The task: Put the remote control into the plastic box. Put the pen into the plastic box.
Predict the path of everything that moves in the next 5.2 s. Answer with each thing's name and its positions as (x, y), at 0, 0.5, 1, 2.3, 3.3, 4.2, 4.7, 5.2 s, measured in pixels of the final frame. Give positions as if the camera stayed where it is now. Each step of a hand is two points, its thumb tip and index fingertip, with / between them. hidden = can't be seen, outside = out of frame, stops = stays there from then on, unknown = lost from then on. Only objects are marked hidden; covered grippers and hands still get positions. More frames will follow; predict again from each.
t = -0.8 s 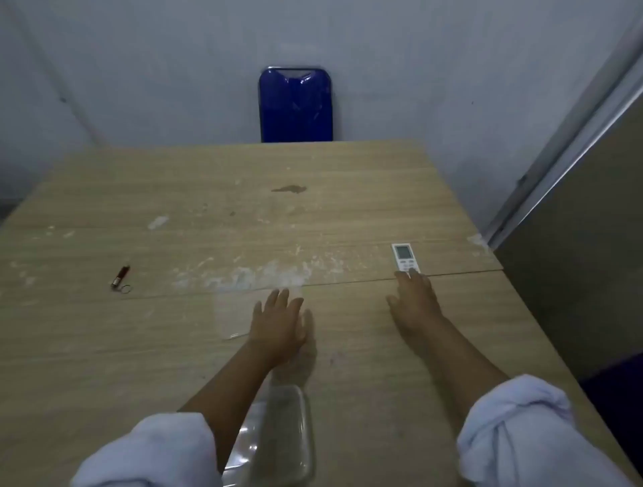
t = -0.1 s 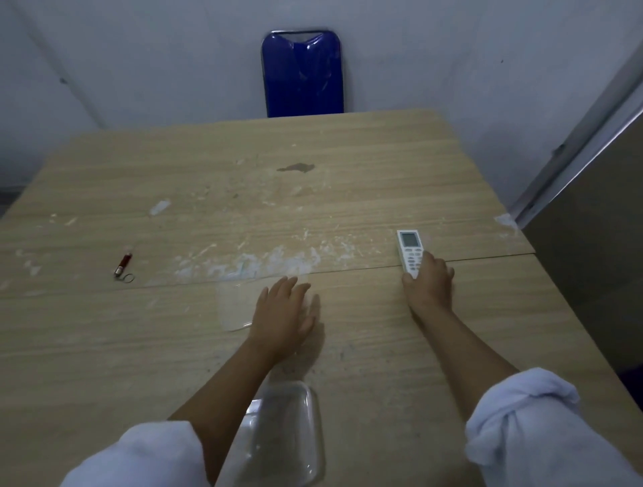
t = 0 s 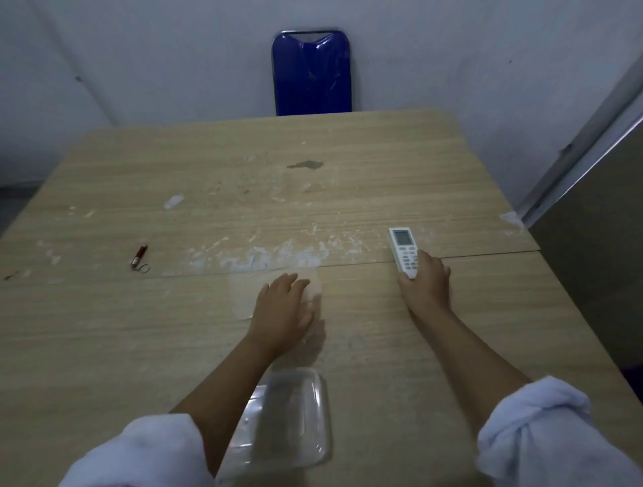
white remote control: (405, 251) (296, 356) (260, 437) stops
small red pen with key ring: (140, 255) (140, 255) (140, 255) (140, 255) (199, 299) (261, 405) (260, 392) (260, 392)
clear plastic box: (276, 420) (276, 420) (273, 413) (274, 423) (274, 423) (269, 422) (264, 426) (264, 426)
left hand: (312, 305)/(306, 277) (212, 378)/(206, 355) (202, 421)/(207, 407) (125, 290)/(127, 279) (181, 315)/(188, 304) (250, 405)/(255, 392) (224, 316)/(226, 306) (229, 298)/(227, 290)
right hand: (404, 275)/(417, 259) (319, 384)/(313, 345) (297, 438)/(277, 416) (187, 353)/(195, 311) (269, 354)/(274, 340) (318, 407)/(319, 404) (337, 342)/(346, 319) (340, 338)/(351, 313)

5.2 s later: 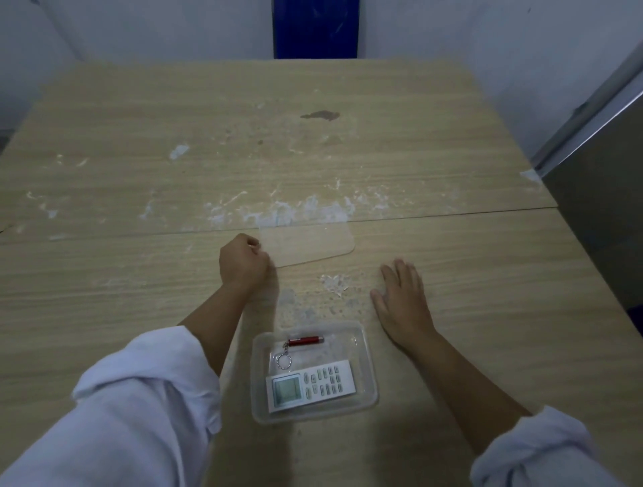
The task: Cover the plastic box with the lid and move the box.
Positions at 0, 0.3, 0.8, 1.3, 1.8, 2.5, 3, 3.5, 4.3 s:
white remote control: (311, 386) (311, 386) (311, 386) (311, 386) (311, 386) (311, 386) (311, 386) (311, 386) (173, 328)
small red pen with key ring: (304, 341) (304, 341) (304, 341) (304, 341) (304, 341) (304, 341) (304, 341) (304, 341) (176, 296)
clear plastic box: (313, 373) (313, 373) (313, 373) (313, 373) (311, 374) (309, 373) (311, 371) (315, 365) (183, 317)
clear plastic lid: (305, 242) (308, 253) (309, 292) (314, 363) (311, 365) (309, 365) (311, 363) (315, 359) (183, 309)
left hand: (259, 252)/(255, 244) (250, 260)/(255, 253) (231, 293)/(249, 296) (256, 362)/(253, 341) (249, 383)/(252, 348) (298, 383)/(264, 329) (271, 362)/(253, 326) (254, 351)/(256, 336) (103, 314)/(114, 301)
right hand: (376, 290)/(384, 266) (374, 283)/(379, 268) (390, 259)/(361, 268) (373, 369)/(357, 335) (365, 384)/(359, 341) (326, 374)/(345, 325) (347, 355)/(362, 318) (374, 334)/(373, 329) (237, 310)/(239, 299)

